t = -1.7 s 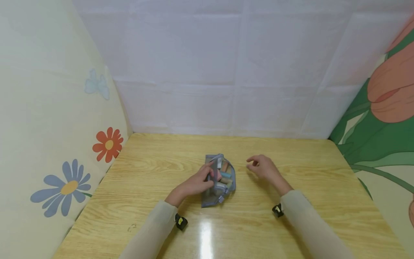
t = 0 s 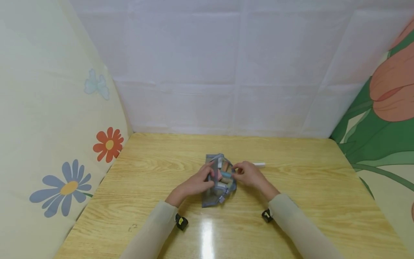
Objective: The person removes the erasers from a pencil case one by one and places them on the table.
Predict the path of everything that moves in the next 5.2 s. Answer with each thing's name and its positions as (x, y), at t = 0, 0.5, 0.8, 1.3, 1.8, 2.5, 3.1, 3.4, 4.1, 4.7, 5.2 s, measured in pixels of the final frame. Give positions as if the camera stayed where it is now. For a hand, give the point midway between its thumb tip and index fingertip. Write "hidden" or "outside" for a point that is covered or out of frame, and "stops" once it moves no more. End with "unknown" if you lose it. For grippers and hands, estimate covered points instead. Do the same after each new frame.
blue eraser: (226, 175) (227, 175) (227, 175) (226, 175) (226, 174) (227, 173) (227, 173) (229, 173) (237, 172) (246, 173) (253, 174)
right hand: (225, 173) (222, 174) (221, 175) (221, 175) (222, 176) (222, 175) (224, 175) (226, 173) (236, 172) (245, 174) (250, 175)

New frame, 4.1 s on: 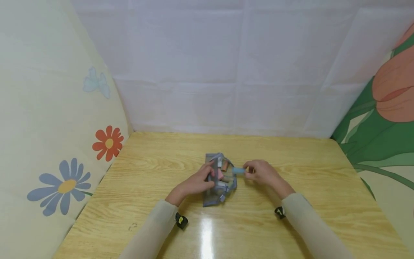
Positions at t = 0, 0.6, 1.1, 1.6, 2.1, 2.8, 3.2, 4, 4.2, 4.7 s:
blue eraser: (239, 171) (248, 172) (254, 174) (257, 172) stops
right hand: (237, 172) (246, 174) (251, 174) (255, 172) (256, 172) (258, 172) (258, 172) (256, 170) (254, 169) (249, 168)

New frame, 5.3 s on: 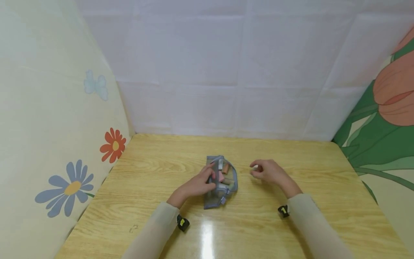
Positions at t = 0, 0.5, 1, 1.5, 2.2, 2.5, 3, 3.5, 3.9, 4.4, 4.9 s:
right hand: (244, 170) (236, 173) (231, 176) (227, 178) (225, 180) (225, 182) (224, 184) (225, 181) (223, 182) (225, 182) (227, 181)

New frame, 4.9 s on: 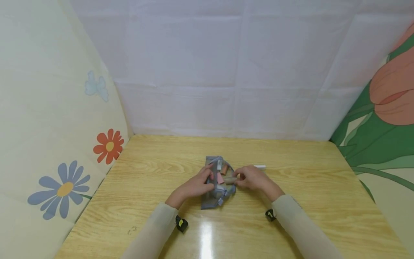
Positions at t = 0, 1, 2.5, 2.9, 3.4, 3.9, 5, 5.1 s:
tan eraser: (230, 181) (237, 180) (251, 181) (255, 182) (260, 182) stops
right hand: (227, 180) (233, 181) (248, 182) (252, 183) (257, 183) (258, 183) (256, 181) (255, 180)

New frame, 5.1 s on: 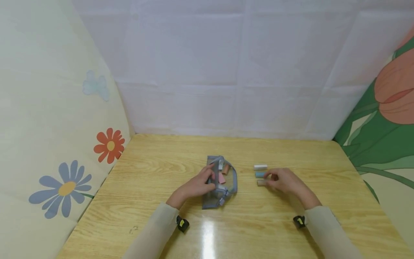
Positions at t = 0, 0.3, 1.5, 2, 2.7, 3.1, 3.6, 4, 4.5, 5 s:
right hand: (257, 180) (252, 178) (233, 182) (224, 182) (217, 183) stops

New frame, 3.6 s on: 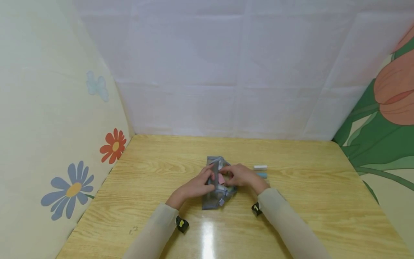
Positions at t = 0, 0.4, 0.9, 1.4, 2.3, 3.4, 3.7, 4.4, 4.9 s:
pink eraser: (221, 178) (221, 178) (222, 178) (224, 178) (229, 177) (241, 175) (245, 175) (257, 173) (265, 173)
right hand: (215, 178) (215, 179) (215, 178) (217, 179) (223, 177) (235, 175) (240, 176) (250, 175) (259, 174)

